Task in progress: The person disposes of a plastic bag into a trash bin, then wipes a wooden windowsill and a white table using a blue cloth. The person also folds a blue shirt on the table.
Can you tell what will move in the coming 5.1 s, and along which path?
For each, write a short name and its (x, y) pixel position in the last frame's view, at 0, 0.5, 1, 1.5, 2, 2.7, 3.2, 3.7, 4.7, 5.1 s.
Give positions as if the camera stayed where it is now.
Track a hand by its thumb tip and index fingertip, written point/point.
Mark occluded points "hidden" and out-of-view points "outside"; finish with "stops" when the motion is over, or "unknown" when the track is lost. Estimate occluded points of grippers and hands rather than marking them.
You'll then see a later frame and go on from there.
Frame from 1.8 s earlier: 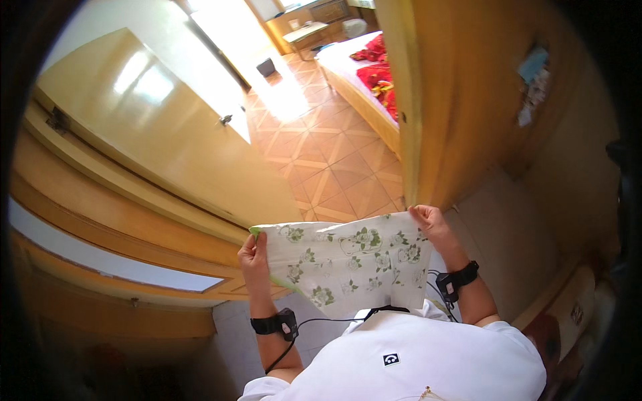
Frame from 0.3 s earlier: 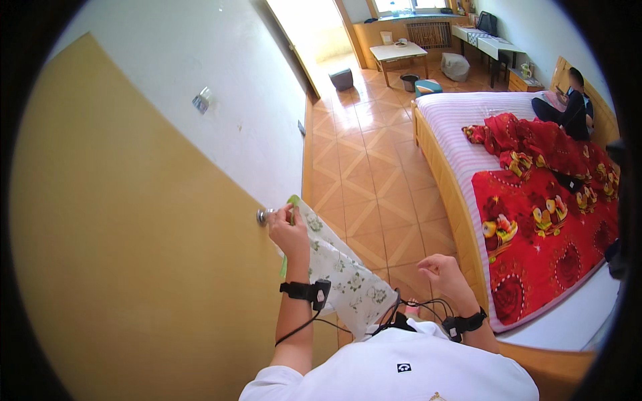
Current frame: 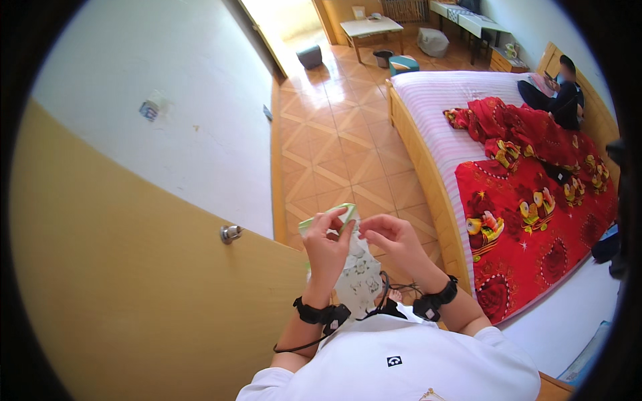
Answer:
white floral plastic bag: (353, 263) (313, 152) (286, 122) (276, 113) (287, 101) (295, 99) stops
left hand: (349, 221)/(343, 209) (314, 141)/(314, 123) (288, 108)/(289, 104) (272, 101)/(276, 103) (285, 92)/(288, 92) (295, 90)/(296, 90) stops
right hand: (367, 236)/(364, 229) (321, 137)/(322, 137) (293, 113)/(296, 109) (280, 101)/(281, 98) (291, 89)/(293, 87) (300, 87)/(298, 84) (304, 85)/(304, 83) (303, 86)/(299, 83) (306, 87)/(304, 89) (305, 92)/(303, 91)

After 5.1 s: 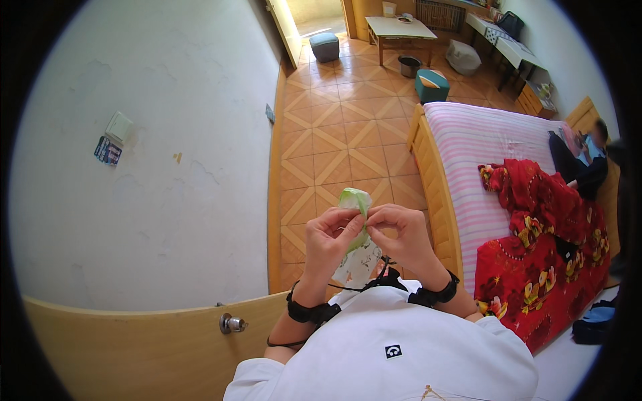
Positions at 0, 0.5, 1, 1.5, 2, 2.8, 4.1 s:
white floral plastic bag: (358, 249) (360, 249) (362, 249) (365, 250) (365, 250) (367, 244) (369, 207)
left hand: (360, 219)/(360, 211) (359, 219)/(360, 215) (362, 219)/(363, 216) (369, 222)/(368, 219) (366, 218)/(366, 216) (370, 213)/(366, 213) (309, 213)/(313, 203)
right hand: (373, 230)/(369, 226) (371, 224)/(372, 218) (375, 221)/(375, 216) (379, 220)/(378, 214) (379, 221)/(377, 211) (382, 213)/(377, 214) (427, 171)/(419, 167)

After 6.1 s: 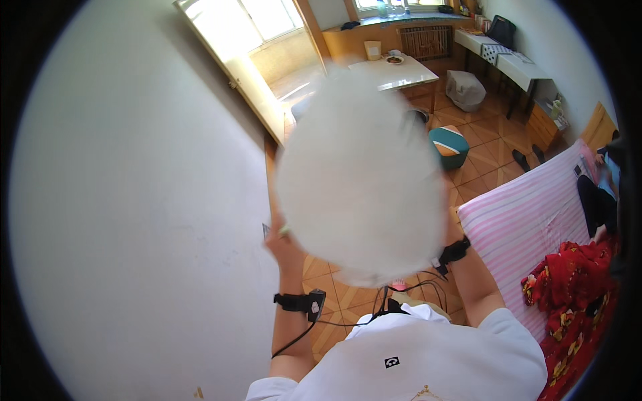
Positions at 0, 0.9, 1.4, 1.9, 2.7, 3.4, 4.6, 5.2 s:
white floral plastic bag: (359, 175) (344, 91) (374, 93) (392, 67) (414, 95) (409, 106) stops
left hand: (284, 238)/(279, 230) (305, 95)/(308, 93) (354, 85)/(354, 88) (377, 58)/(380, 62) (398, 93)/(398, 95) (400, 102)/(400, 103) (406, 105)/(407, 107) (398, 105)/(398, 107)
right hand: (421, 197)/(421, 184) (381, 84)/(380, 80) (402, 93)/(401, 94) (412, 67)/(412, 76) (417, 98)/(419, 102) (419, 110)/(421, 109) (422, 105)/(421, 103) (412, 105)/(414, 105)

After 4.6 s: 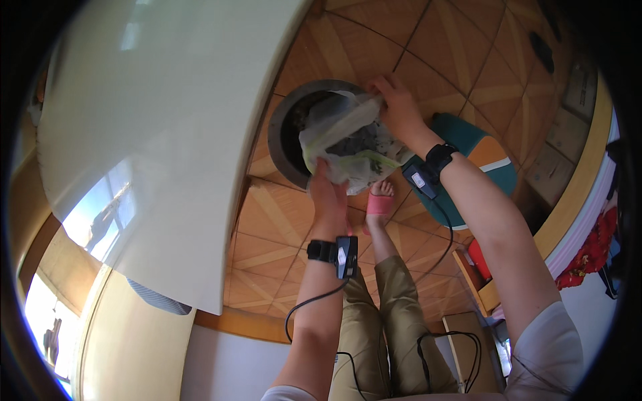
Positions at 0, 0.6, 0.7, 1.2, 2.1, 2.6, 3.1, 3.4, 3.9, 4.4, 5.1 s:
white floral plastic bag: (346, 140) (324, 140) (323, 135) (313, 132) (322, 128) (335, 145) (337, 152) (338, 150) stops
left hand: (317, 160)/(326, 156) (276, 163)/(278, 155) (273, 168)/(275, 160) (263, 150)/(269, 143) (280, 162)/(285, 156) (312, 192)/(315, 184) (314, 188)/(317, 179) (306, 178)/(305, 170) (293, 175)/(289, 165) (376, 149)/(355, 135) (365, 165)/(353, 146)
right hand: (382, 101)/(372, 88) (329, 113)/(325, 91) (320, 102)/(320, 83) (304, 68)/(307, 65) (350, 80)/(352, 78) (381, 138)/(380, 138) (378, 139)/(381, 141) (380, 134)/(383, 136) (387, 117)/(379, 122) (377, 145)/(376, 143) (385, 151)/(402, 129)

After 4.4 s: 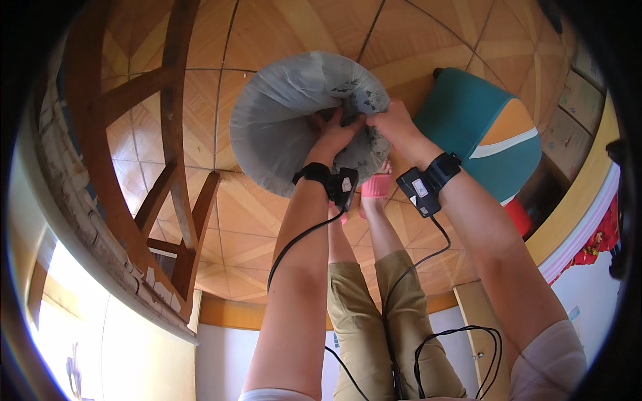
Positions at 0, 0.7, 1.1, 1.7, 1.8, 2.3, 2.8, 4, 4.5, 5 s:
white floral plastic bag: (311, 122) (311, 123) (316, 122) (333, 126) stops
teal and orange cushioned stool: (480, 135) (480, 135) (480, 135) (480, 135) (480, 135) (508, 158) (534, 177) (541, 181) (544, 195) (544, 195)
left hand: (364, 120)/(336, 104) (348, 150)/(328, 122) (334, 136)/(327, 113) (469, 218)/(459, 174) (477, 193)/(471, 150) (539, 195)/(535, 172) (549, 207)/(543, 180) (545, 216)/(545, 201) (513, 202)/(512, 192) (335, 370)/(328, 357)
right hand: (365, 116)/(364, 113) (377, 125)/(400, 91) (430, 221)/(446, 178) (549, 284)/(564, 277) (552, 279)/(569, 275) (565, 239)/(582, 238) (566, 239)/(580, 237) (566, 238)/(578, 235) (571, 243)/(584, 243) (559, 268)/(567, 257)

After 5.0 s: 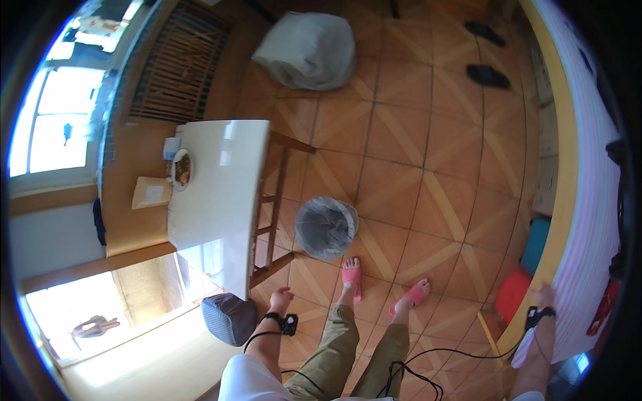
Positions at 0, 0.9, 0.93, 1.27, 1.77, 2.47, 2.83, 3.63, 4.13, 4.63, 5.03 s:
dark blue cloth: (99, 221) (99, 221) (99, 221) (99, 221) (99, 221) (99, 221) (99, 221) (97, 205) (103, 239) (98, 221) (96, 244)
left hand: (290, 291)/(292, 288) outside/(268, 400) outside outside outside (214, 393)/(215, 388) (166, 343)/(167, 342) (85, 210)/(81, 203) (92, 245)/(89, 240) (88, 228)/(84, 222) (80, 253)/(81, 248)
right hand: (530, 293)/(545, 279) outside outside outside outside (154, 357)/(156, 356) (140, 323)/(142, 324) (121, 287)/(123, 289) (122, 281)/(124, 282) (127, 287)/(129, 288) (92, 256)/(95, 256)

